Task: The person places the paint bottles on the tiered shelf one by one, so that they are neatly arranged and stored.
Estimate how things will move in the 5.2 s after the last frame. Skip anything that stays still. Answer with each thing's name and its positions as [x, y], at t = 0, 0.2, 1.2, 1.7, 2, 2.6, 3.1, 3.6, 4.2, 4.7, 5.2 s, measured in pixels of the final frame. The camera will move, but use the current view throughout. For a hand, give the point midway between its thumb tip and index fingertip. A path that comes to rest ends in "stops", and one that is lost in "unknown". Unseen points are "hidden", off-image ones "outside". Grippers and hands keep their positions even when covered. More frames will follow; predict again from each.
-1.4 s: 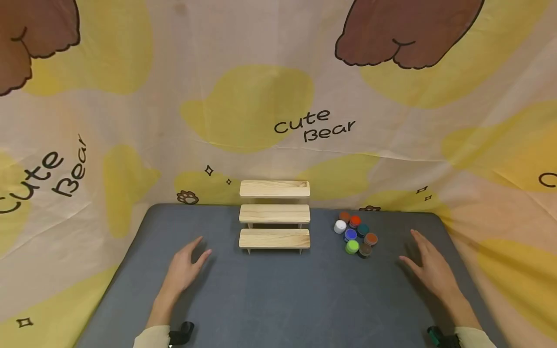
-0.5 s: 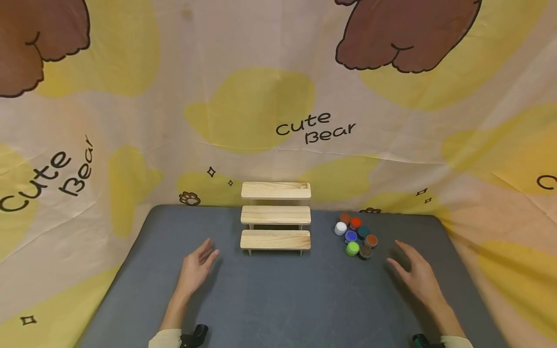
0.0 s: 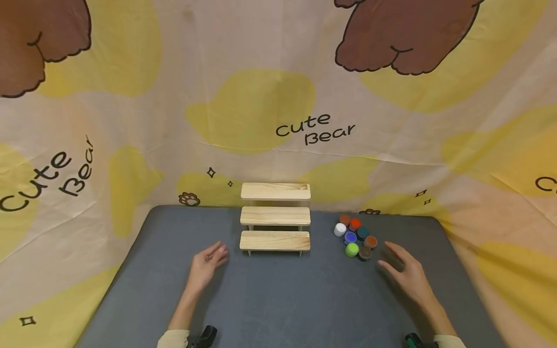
dark brown paint bottle: [366, 254] [366, 254] [366, 254] [366, 254] [364, 253] [365, 253] [365, 250] [363, 241] [351, 229] [341, 223] [335, 219]
left hand: [218, 246] [221, 247] [232, 245] [239, 246] stops
right hand: [380, 254] [375, 255] [368, 253] [362, 252] [361, 253] [363, 253] [362, 251] [360, 241] [349, 227] [339, 223] [333, 218]

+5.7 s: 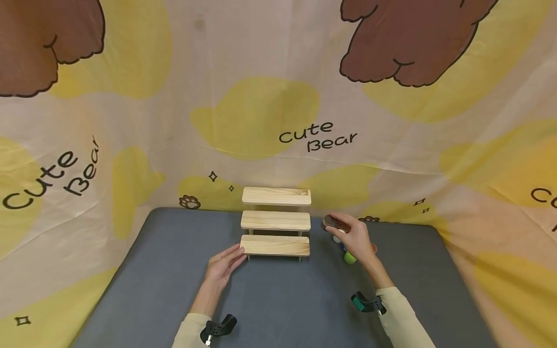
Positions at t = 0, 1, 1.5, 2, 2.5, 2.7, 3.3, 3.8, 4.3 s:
dark brown paint bottle: [328, 222] [308, 213] [298, 208] [286, 202] [273, 199] [268, 197] [253, 191] stops
right hand: [325, 222] [305, 212] [294, 207] [282, 202] [269, 198] [264, 195] [247, 189] [248, 189] [265, 184]

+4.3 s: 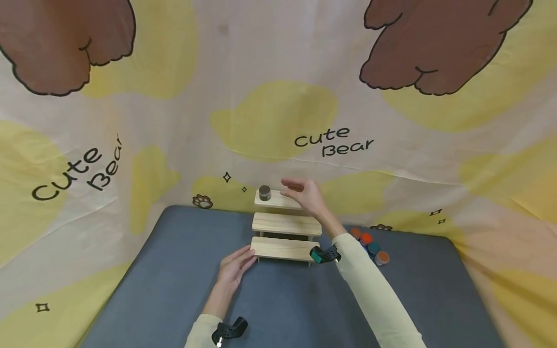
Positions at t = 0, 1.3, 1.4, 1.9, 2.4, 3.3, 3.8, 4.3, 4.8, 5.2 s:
right hand: [278, 186] [326, 212] [328, 215] [343, 225] [359, 242] [364, 264] [359, 265] [359, 264] [361, 263] [363, 258]

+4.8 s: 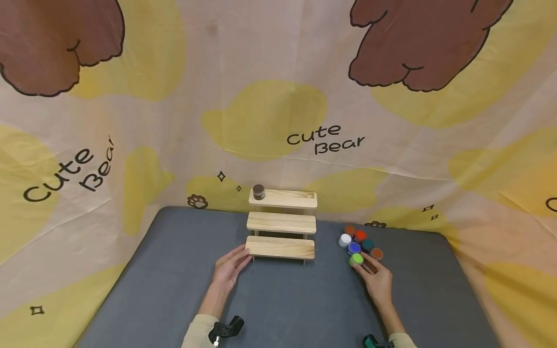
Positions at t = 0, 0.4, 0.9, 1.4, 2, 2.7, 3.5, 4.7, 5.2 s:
lime green paint bottle: [356, 260] [358, 255] [353, 247] [343, 239] [333, 226] [319, 210] [309, 198] [284, 192] [284, 192]
right hand: [355, 259] [358, 255] [352, 246] [342, 238] [333, 223] [319, 208] [308, 195] [282, 190] [282, 191]

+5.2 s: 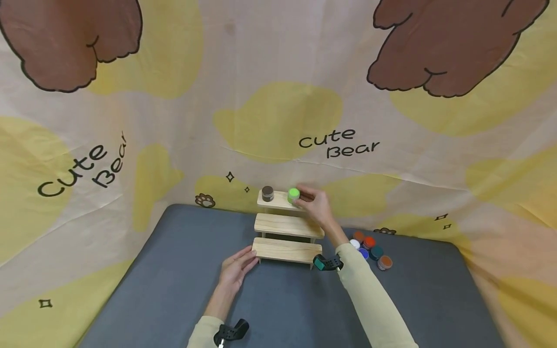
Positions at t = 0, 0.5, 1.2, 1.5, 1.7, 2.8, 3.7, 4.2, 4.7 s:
blue paint bottle: [365, 254] [365, 254] [365, 254] [365, 254] [365, 254] [365, 254] [362, 256] [364, 256] [361, 240]
right hand: [291, 194] [295, 194] [320, 204] [331, 213] [339, 220] [362, 251] [357, 256] [359, 254] [357, 239]

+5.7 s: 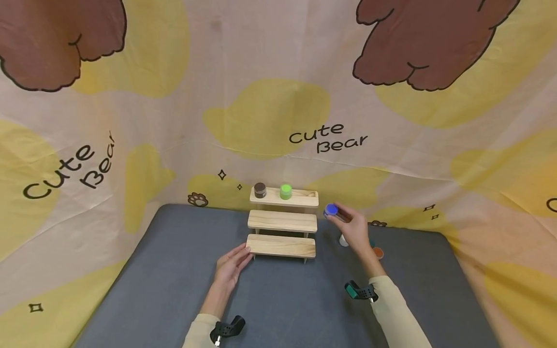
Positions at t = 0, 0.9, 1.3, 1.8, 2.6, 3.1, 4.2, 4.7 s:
blue paint bottle: [331, 211] [314, 195] [310, 192] stops
right hand: [329, 209] [310, 192] [306, 190] [309, 190] [329, 198] [344, 209] [372, 238] [376, 250]

